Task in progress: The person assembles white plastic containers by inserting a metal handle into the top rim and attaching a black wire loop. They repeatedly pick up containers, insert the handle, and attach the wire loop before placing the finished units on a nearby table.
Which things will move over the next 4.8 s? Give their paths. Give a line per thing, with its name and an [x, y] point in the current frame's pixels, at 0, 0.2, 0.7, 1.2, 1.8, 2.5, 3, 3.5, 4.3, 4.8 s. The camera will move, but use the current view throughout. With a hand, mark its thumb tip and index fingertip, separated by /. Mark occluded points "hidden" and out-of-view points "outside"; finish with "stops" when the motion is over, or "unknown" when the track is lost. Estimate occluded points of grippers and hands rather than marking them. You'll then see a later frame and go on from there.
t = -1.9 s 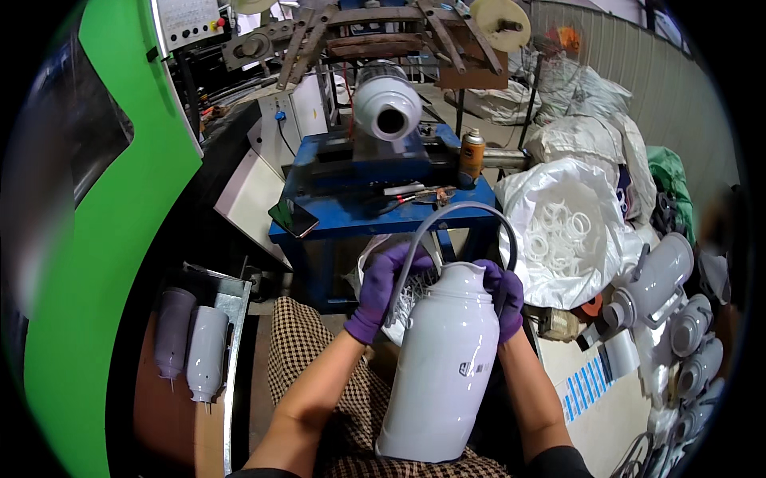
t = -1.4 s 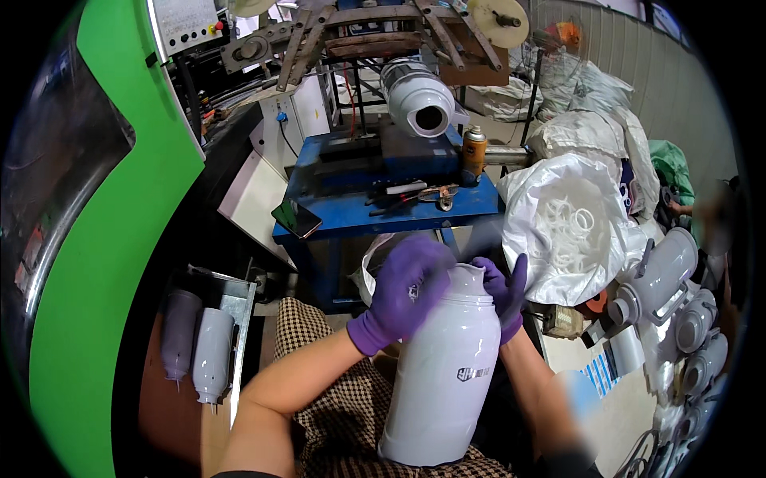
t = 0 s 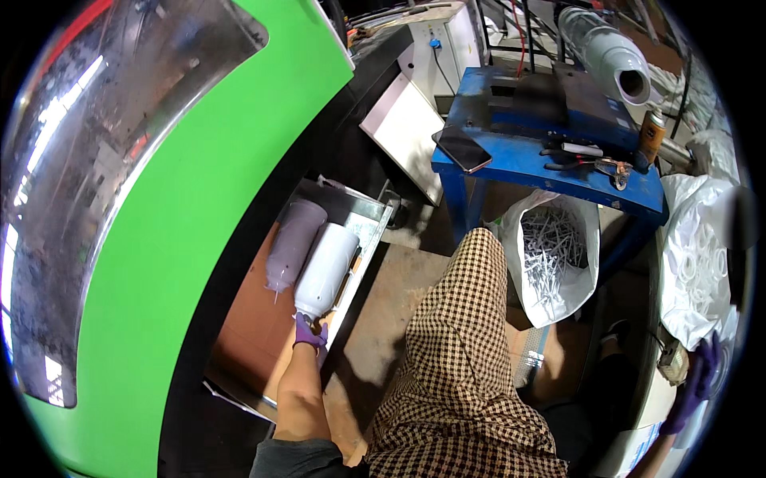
white plastic jug: [326, 270] [324, 262] [287, 319] [314, 282] [507, 281] [599, 284] [611, 293] [577, 393] [557, 373] [538, 373]
white plastic ring: hidden hidden hidden hidden hidden hidden hidden [622, 353] [540, 379] [542, 402]
left hand: [301, 312]/[312, 310] [284, 291]/[297, 288] [268, 325]/[247, 321] [328, 270]/[303, 253] [527, 349]/[532, 329] [586, 324]/[592, 300] [561, 321]/[559, 282] [553, 402]/[570, 374] [549, 405]/[567, 376] [550, 418]/[573, 393]
right hand: [701, 360]/[705, 342] [642, 370]/[646, 355] [607, 385]/[609, 370] [561, 386]/[563, 370] [488, 376]/[495, 352] [557, 370]/[576, 332] [669, 268]/[670, 266] [612, 364]/[611, 363] [535, 389]/[536, 380] [537, 408]/[537, 406]

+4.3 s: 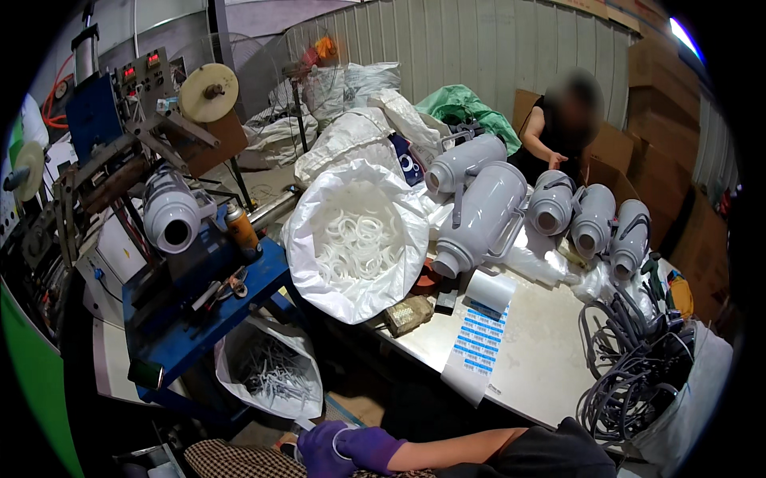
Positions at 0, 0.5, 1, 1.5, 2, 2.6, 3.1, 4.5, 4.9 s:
white plastic jug: [171, 212] [171, 212] [171, 212] [171, 212] [171, 212] [171, 212] [171, 212] [284, 452] [340, 430]
white plastic jug: [314, 447] [310, 457] [302, 462] [308, 449] [396, 355] [411, 364] [364, 367] [160, 200] [116, 270]
white plastic ring: [340, 445] [370, 445] [364, 450] [357, 455] hidden hidden hidden hidden hidden
blue and white sticker: hidden hidden hidden hidden hidden [433, 317] [411, 299] hidden hidden
left hand: [366, 447]/[345, 426] [382, 448]/[370, 424] [384, 451]/[371, 429] [378, 456]/[358, 437] [374, 448]/[407, 439] [396, 443]/[429, 449] [312, 431]/[326, 403] [201, 244]/[202, 208] [351, 432]/[367, 394]
right hand: [345, 452]/[340, 448] [372, 452]/[373, 449] [363, 446]/[365, 450] [367, 473]/[357, 467] [477, 366]/[480, 354] [439, 312]/[443, 314] [419, 279]/[418, 282] [313, 438]/[277, 392] [352, 292]/[354, 263]

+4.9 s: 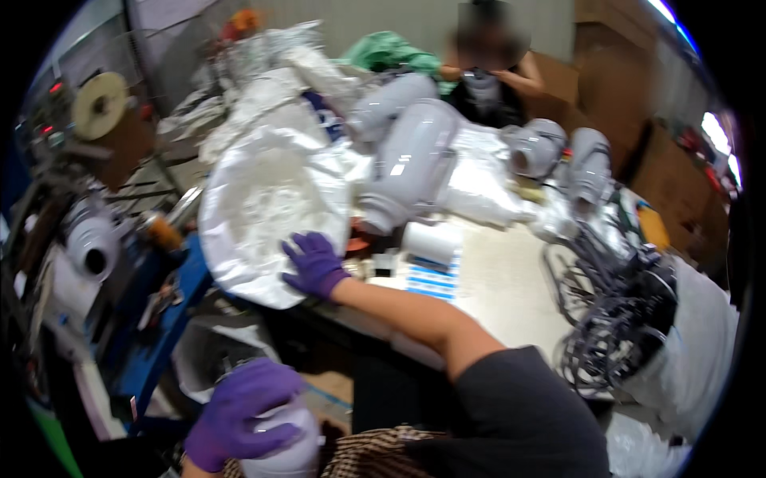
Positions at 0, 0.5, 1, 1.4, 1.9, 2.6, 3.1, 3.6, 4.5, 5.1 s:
white plastic jug: [278, 440] [213, 429] [269, 427] [232, 450] [219, 465] [237, 458] [225, 472] [236, 434] hidden hidden
grey arched handle: hidden hidden [445, 153] [151, 298] [128, 347] [142, 318] [137, 318] hidden hidden hidden
left hand: [297, 436]/[301, 394] [146, 399]/[144, 363] [202, 357]/[210, 346] [184, 384]/[192, 360] [183, 386]/[192, 358] [166, 376]/[169, 368] [165, 397]/[172, 391] outside outside outside
right hand: [285, 271]/[281, 239] [502, 239]/[518, 228] [457, 255]/[452, 233] [212, 298]/[201, 328] [191, 358]/[206, 362] [228, 294]/[208, 334] [214, 311]/[190, 351] [183, 403]/[169, 394] [205, 402]/[190, 394] [277, 376]/[260, 363]

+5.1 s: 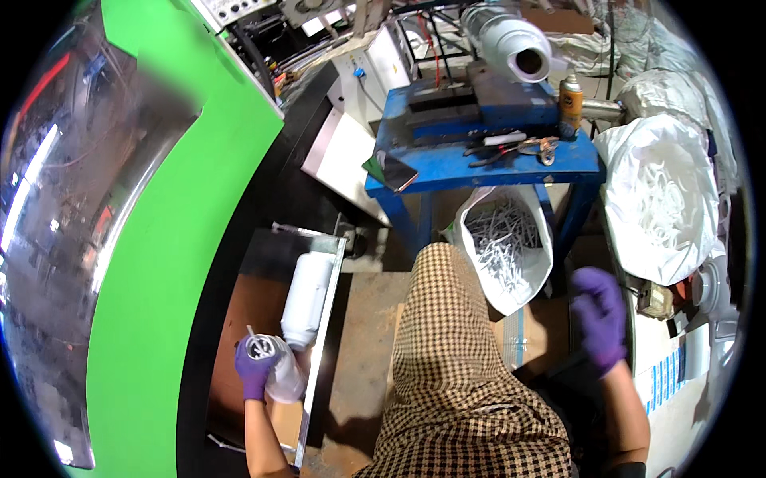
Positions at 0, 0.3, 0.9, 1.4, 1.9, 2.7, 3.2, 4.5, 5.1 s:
white plastic jug: [275, 368] [371, 323] [402, 309] [494, 241] [502, 244] [510, 325] [494, 315] [617, 351] [609, 351]
white plastic ring: hidden hidden hidden hidden hidden [567, 327] [525, 349] hidden hidden
left hand: [276, 349]/[260, 341] [414, 346]/[398, 327] [462, 326]/[448, 308] [538, 309]/[553, 288] [523, 260]/[495, 215] [529, 346]/[526, 304] [530, 350]/[542, 317] [562, 394]/[561, 431] [547, 394]/[545, 429]
right hand: [578, 303]/[581, 281] [430, 390]/[418, 368] [453, 350]/[436, 342] [504, 354]/[514, 308] [637, 240]/[642, 232] [559, 359]/[558, 334] [534, 357]/[530, 353] [635, 410]/[642, 408] [677, 383]/[680, 382]

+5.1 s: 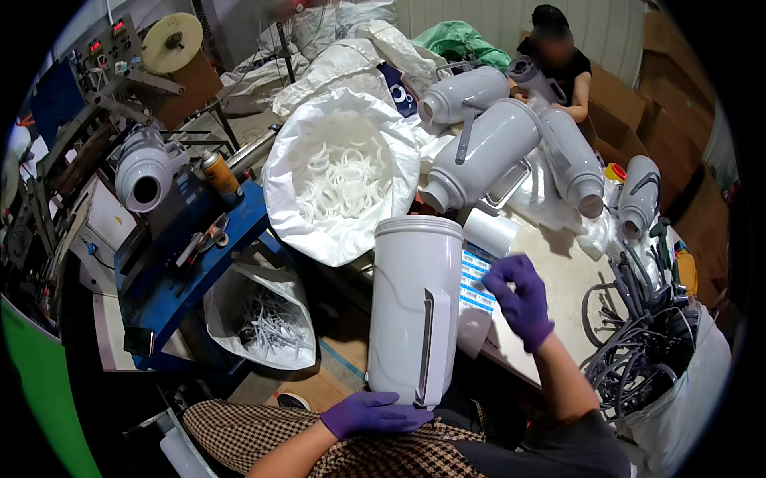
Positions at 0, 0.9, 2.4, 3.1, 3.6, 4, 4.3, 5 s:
white plastic jug: [144, 172] [144, 172] [309, 398] [292, 393] [278, 396] [237, 416] [249, 422] [235, 414]
white plastic jug: [415, 313] [229, 349] [105, 224] stops
grey arched handle: hidden hidden hidden hidden [534, 181] [128, 281] [195, 439] [151, 263]
blue and white sticker: [478, 286] [222, 269] hidden hidden hidden hidden hidden hidden
left hand: [384, 396]/[419, 413] [254, 436]/[225, 407] [302, 389]/[305, 360] [212, 320]/[220, 316] [218, 314]/[234, 305] [183, 340]/[213, 311] [199, 338]/[223, 311] [169, 396]/[164, 366]
right hand: [486, 287]/[488, 283] [251, 191]/[243, 174] [334, 245]/[327, 209] [597, 289]/[599, 287] [556, 215]/[545, 189] [233, 281]/[222, 281] [220, 371]/[222, 363] [254, 272]/[228, 291]

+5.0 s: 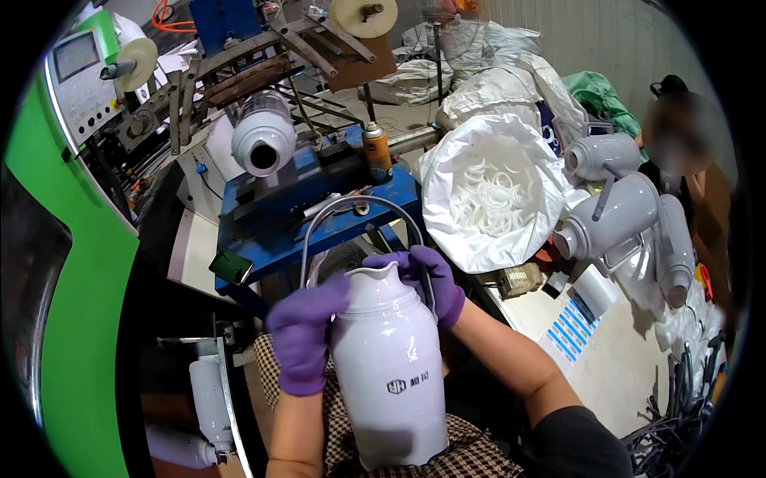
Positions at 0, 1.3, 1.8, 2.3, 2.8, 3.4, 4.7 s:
white plastic jug: [390, 368] [502, 326] hidden hidden hidden [622, 377] [622, 377]
white plastic jug: [212, 400] [212, 400] [218, 398] [205, 457] [209, 426] [288, 412] [381, 311]
grey arched handle: [361, 198] [516, 295] hidden hidden hidden [637, 355] [637, 355]
left hand: [289, 331]/[302, 300] [251, 388]/[256, 377] [216, 434]/[222, 438] outside [218, 416]/[186, 410] [317, 428]/[287, 398] [426, 338]/[425, 312]
right hand: [412, 247]/[380, 255] [475, 253]/[453, 247] unknown

